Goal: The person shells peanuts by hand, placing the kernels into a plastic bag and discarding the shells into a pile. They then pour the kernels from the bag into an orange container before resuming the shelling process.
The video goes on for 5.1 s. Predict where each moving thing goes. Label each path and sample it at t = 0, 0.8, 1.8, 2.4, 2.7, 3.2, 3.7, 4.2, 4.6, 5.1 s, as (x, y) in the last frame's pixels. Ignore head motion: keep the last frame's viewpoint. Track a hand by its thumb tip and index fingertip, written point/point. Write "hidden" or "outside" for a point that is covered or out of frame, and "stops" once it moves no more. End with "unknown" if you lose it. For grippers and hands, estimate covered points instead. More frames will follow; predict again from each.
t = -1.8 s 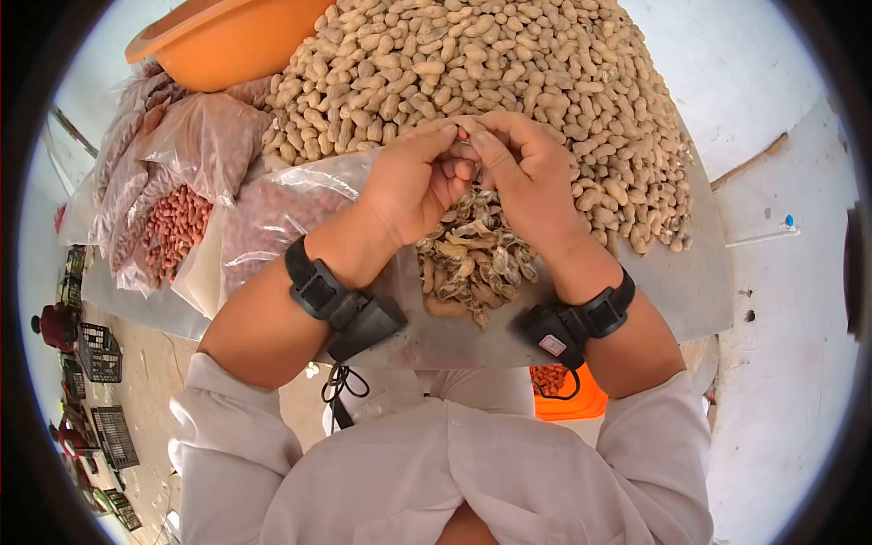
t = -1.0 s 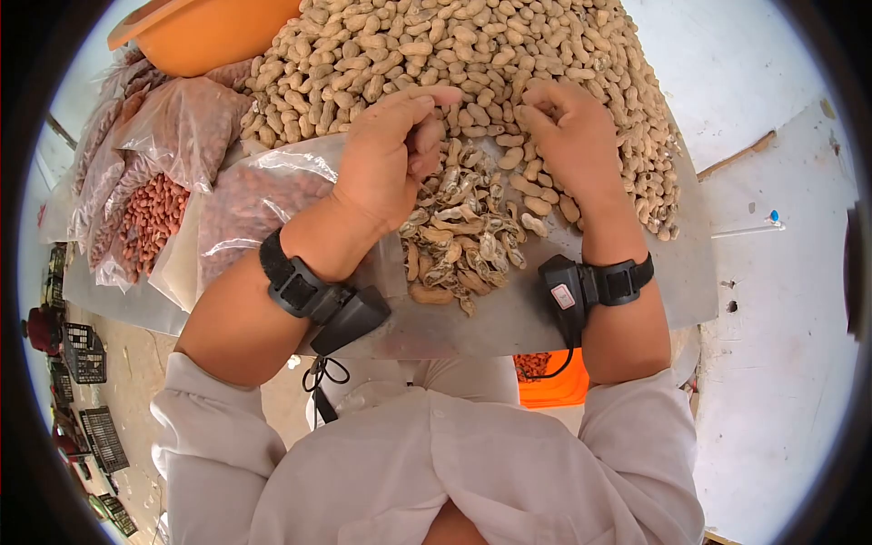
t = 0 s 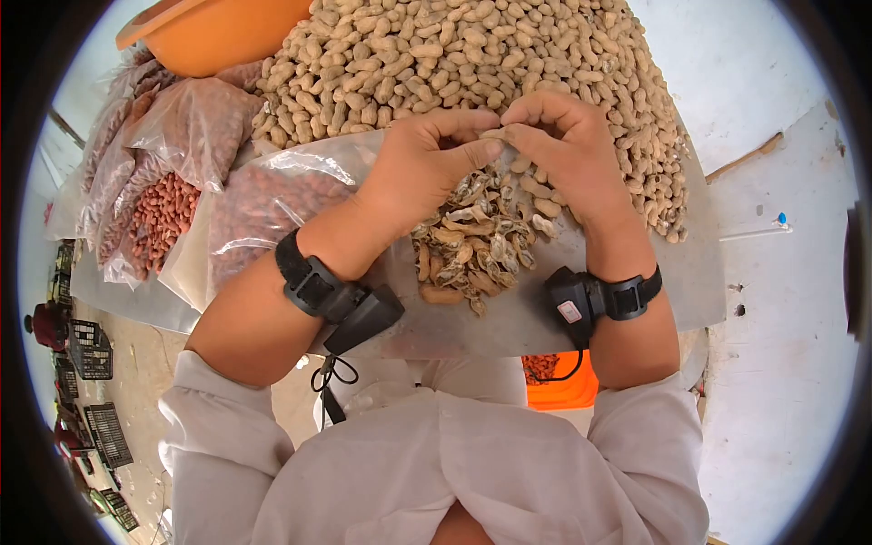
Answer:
handful of red peanut kernels: hidden hidden hidden (445, 145) (441, 143) (441, 147) (448, 146) (424, 133) (413, 126) (423, 135)
peanut pod: (493, 134) (483, 118) (477, 112) (464, 106) (455, 117) (498, 121) (464, 142) (467, 138) hidden hidden
left hand: (502, 142)/(499, 124) (486, 140)/(488, 147) (455, 106)/(473, 118) (439, 101)/(459, 119) (439, 100)/(455, 122) (439, 97)/(472, 121) (437, 94)/(468, 129) (414, 87)/(446, 108) (402, 80)/(439, 94) (418, 86)/(452, 102)
right hand: (508, 134)/(506, 130) (490, 122)/(479, 122) (495, 115)/(479, 104) (480, 149)/(464, 132) (480, 159)/(462, 146) (503, 130)/(493, 110) (469, 153)/(463, 132) (483, 148)/(467, 124) (530, 143)/(525, 131) (521, 157)/(522, 153)

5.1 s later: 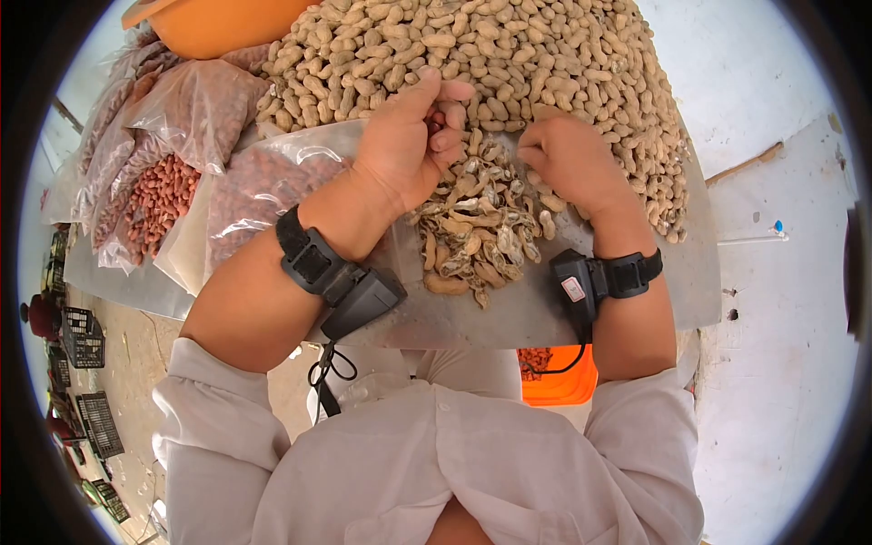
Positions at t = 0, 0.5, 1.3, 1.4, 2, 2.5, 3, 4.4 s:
handful of red peanut kernels: (435, 123) hidden hidden hidden (465, 132) (468, 134) (454, 117) (451, 137)
peanut pod: hidden (506, 108) (510, 106) (510, 104) (505, 122) (507, 122) (499, 105) (480, 114)
left hand: (432, 74)/(465, 92) (500, 122)/(510, 110) (493, 110)/(501, 101) (496, 116)/(503, 106) (505, 142)/(507, 140) (511, 147)/(507, 144) (499, 121)/(500, 126) (459, 95)/(466, 114)
right hand: (529, 151)/(530, 147) (534, 94)/(513, 92) (517, 112)/(511, 91) (517, 113)/(507, 92) (510, 118)/(508, 121) (510, 119)/(510, 125) (513, 107)/(492, 96) (497, 127)/(488, 103)

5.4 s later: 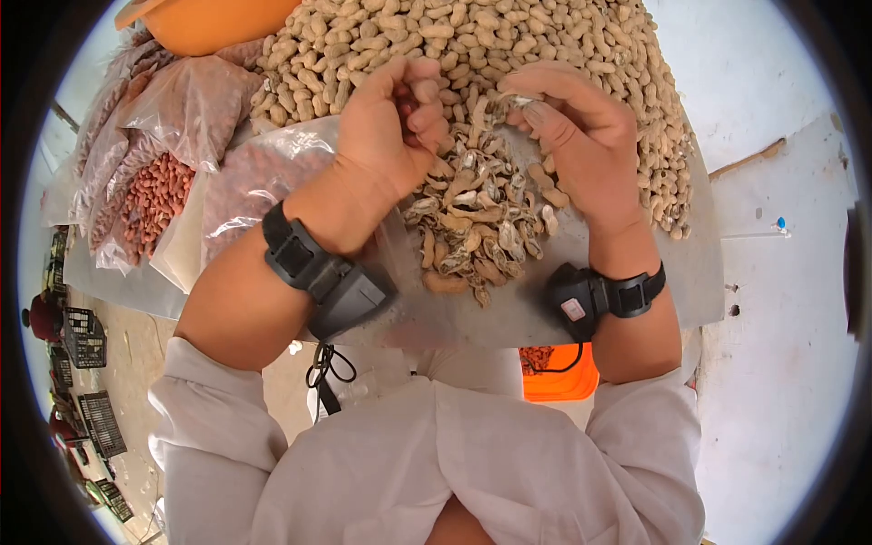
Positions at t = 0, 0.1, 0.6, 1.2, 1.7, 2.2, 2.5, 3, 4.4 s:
handful of red peanut kernels: (406, 108) (398, 99) (411, 109) (428, 108) (443, 108) (442, 109) (442, 107) hidden hidden
peanut pod: hidden hidden hidden (512, 90) (490, 100) (489, 103) (499, 95) (494, 90) hidden
left hand: (406, 60)/(431, 69) (394, 50)/(424, 60) (410, 58)/(438, 71) (493, 107)/(501, 95) (486, 107)/(492, 102) (486, 105)/(486, 105) (487, 98)/(496, 99) (470, 86)/(490, 85) (424, 57)/(447, 64)
right hand: (520, 112)/(508, 84) (516, 123)/(505, 98) (546, 172)/(532, 154) (531, 108)/(539, 92) (502, 118)/(494, 107) (496, 114)/(494, 123) (515, 98)/(501, 109) (515, 95)/(502, 90) (540, 157)/(527, 147)

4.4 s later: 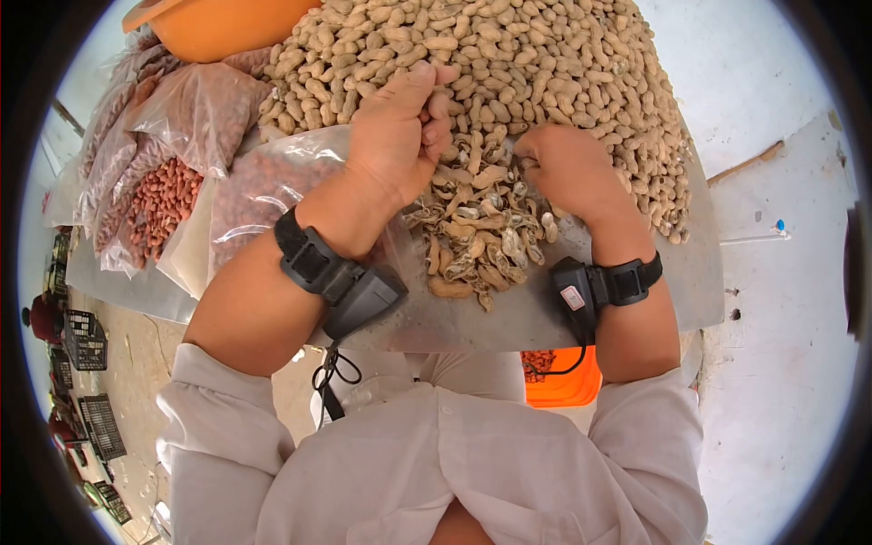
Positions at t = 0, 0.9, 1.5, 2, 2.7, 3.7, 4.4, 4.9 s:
handful of red peanut kernels: hidden (452, 121) (453, 121) (454, 123) (456, 120) hidden hidden (459, 140)
peanut pod: hidden (495, 111) (493, 116) (499, 111) (500, 109) (502, 130) (503, 114) (506, 103)
left hand: (430, 69)/(452, 75) (501, 118)/(496, 120) (493, 119)/(495, 127) (503, 121)/(507, 127) (507, 120)/(512, 119) (513, 138)/(508, 155) (496, 107)/(502, 135) (465, 92)/(493, 103)
right hand: (541, 165)/(528, 155) (503, 134)/(494, 98) (493, 138)/(484, 106) (509, 134)/(498, 91) (525, 127)/(502, 91) (509, 163)/(490, 117) (498, 144)/(496, 96) (503, 123)/(511, 76)

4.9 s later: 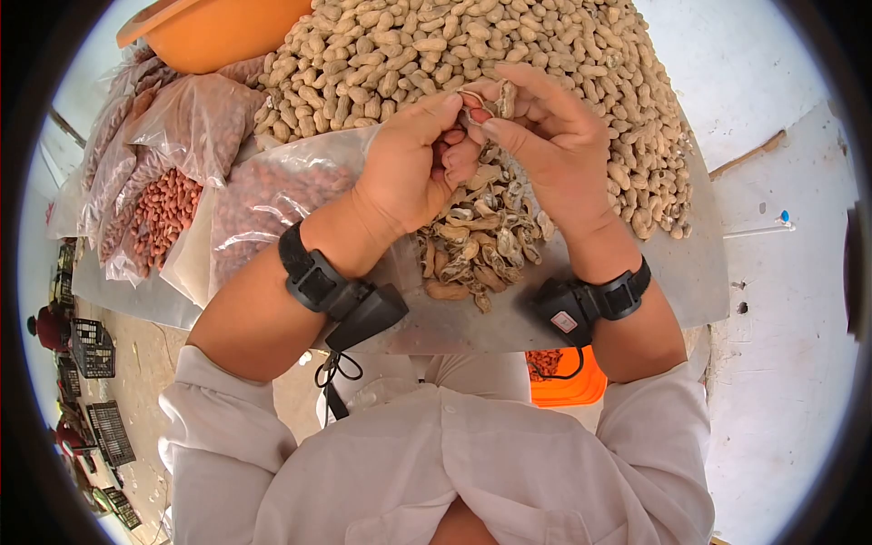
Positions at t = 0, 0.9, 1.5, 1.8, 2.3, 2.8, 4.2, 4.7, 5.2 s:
handful of red peanut kernels: (447, 142) (404, 118) (407, 120) (408, 121) (408, 122) (411, 124) hidden (449, 128) (446, 127)
peanut pod: (492, 102) (480, 152) hidden hidden hidden hidden hidden hidden hidden
peanut pod: hidden hidden hidden hidden hidden hidden (512, 100) (497, 113) (491, 113)
left hand: (451, 93)/(480, 103) (411, 88)/(441, 72) (417, 87)/(444, 75) (418, 90)/(445, 76) (420, 89)/(444, 76) (423, 91)/(445, 77) (488, 112)/(492, 96) (507, 132)/(507, 95) (496, 124)/(499, 102)
right hand: (490, 123)/(495, 75) (500, 151)/(469, 113) (550, 191)/(554, 175) (552, 183)/(551, 177) (554, 187)/(540, 168) (551, 190)/(534, 170) (508, 110)/(490, 91) (496, 124)/(489, 111) (489, 126)/(482, 118)

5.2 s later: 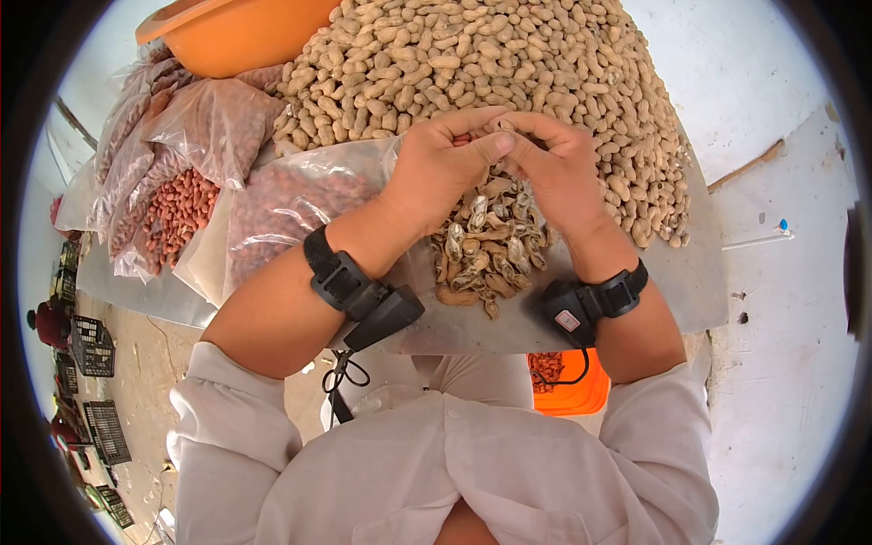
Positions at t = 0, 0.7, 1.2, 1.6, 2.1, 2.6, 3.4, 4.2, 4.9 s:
handful of red peanut kernels: (462, 140) (462, 148) (462, 153) (467, 163) (443, 131) hidden hidden hidden (467, 157)
left hand: (507, 138)/(509, 118) (492, 122)/(498, 135) (470, 113)/(483, 136) (483, 123)/(483, 150) (446, 90)/(471, 108) (460, 100)/(479, 110) (498, 130)/(502, 121) (497, 139)/(501, 142) (479, 110)/(494, 129)
right hand: (501, 140)/(494, 133) (498, 139)/(493, 132) (505, 139)/(505, 119) (511, 139)/(510, 116) (540, 148)/(527, 128) (527, 152)/(499, 136) (507, 140)/(502, 119) (491, 155)/(478, 129) (508, 125)/(497, 99)

